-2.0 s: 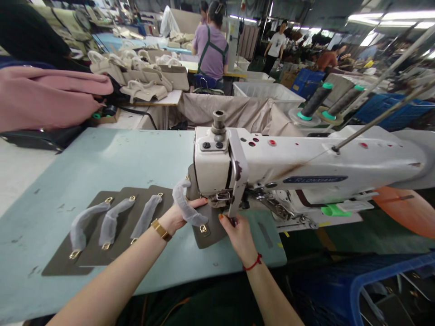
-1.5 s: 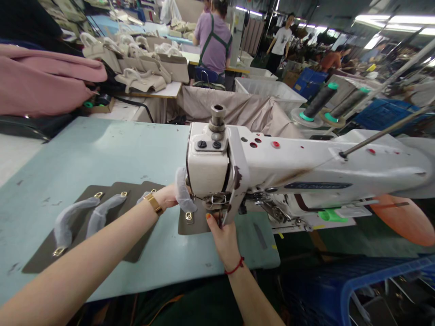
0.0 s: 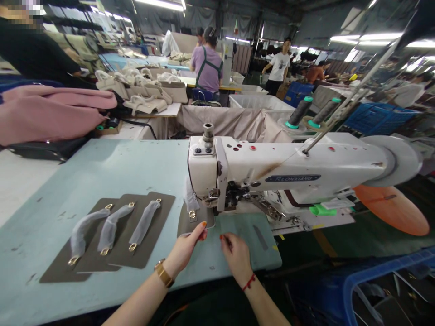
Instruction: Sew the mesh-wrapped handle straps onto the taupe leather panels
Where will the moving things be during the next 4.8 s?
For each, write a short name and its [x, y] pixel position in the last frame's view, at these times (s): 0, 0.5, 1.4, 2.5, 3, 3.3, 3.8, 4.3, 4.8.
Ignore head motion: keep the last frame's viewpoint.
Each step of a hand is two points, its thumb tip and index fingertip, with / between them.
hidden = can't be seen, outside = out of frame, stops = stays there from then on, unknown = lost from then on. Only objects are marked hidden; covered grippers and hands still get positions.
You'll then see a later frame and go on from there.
taupe leather panel with mesh-wrapped handle: [195, 207] [195, 203] [189, 198] [179, 212] [179, 209] [178, 207] [169, 211] [170, 214] [177, 223]
small dark thread snips: [228, 242] [224, 249] [225, 249] [227, 248] [222, 238] [220, 231] [214, 217] [213, 218] [219, 216]
left hand: [204, 224]/[205, 238] [204, 218]/[203, 233] [204, 204]/[201, 218] [211, 221]/[210, 217] unknown
right hand: [223, 239]/[220, 242] [228, 249]/[223, 246] stops

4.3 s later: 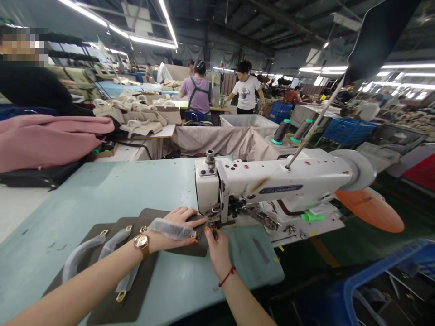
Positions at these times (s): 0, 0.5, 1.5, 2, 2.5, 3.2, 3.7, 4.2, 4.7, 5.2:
taupe leather panel with mesh-wrapped handle: [173, 233] [179, 241] [179, 233] [182, 228] [182, 226] [175, 231] [175, 232] [173, 230] [172, 235] [171, 245]
small dark thread snips: [214, 233] [219, 231] [221, 238] [220, 232] [218, 229] [221, 239] [229, 260] stops
right hand: [207, 227]/[206, 240] [211, 227]/[209, 236] [212, 234]/[209, 246] [211, 227]/[209, 241] [210, 222]/[208, 241] [215, 235]/[212, 247] [234, 262]/[227, 256] stops

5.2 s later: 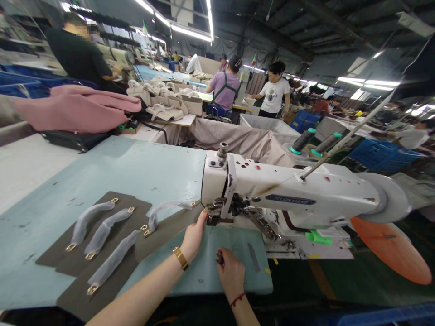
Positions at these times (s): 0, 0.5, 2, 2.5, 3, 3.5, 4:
taupe leather panel with mesh-wrapped handle: [169, 227] [173, 224] [174, 229] [171, 244] [168, 251] [173, 261] [189, 268]
small dark thread snips: [220, 259] [221, 257] hidden hidden [203, 230] [206, 230] [214, 228]
left hand: [207, 211]/[208, 223] [157, 269]/[162, 263] [208, 214]/[218, 201] unknown
right hand: [223, 260]/[219, 253] [223, 259]/[219, 252] [193, 222]/[191, 234] [196, 221]/[196, 236] [197, 222]/[194, 235] [199, 224]/[199, 237] [204, 226]/[201, 232]

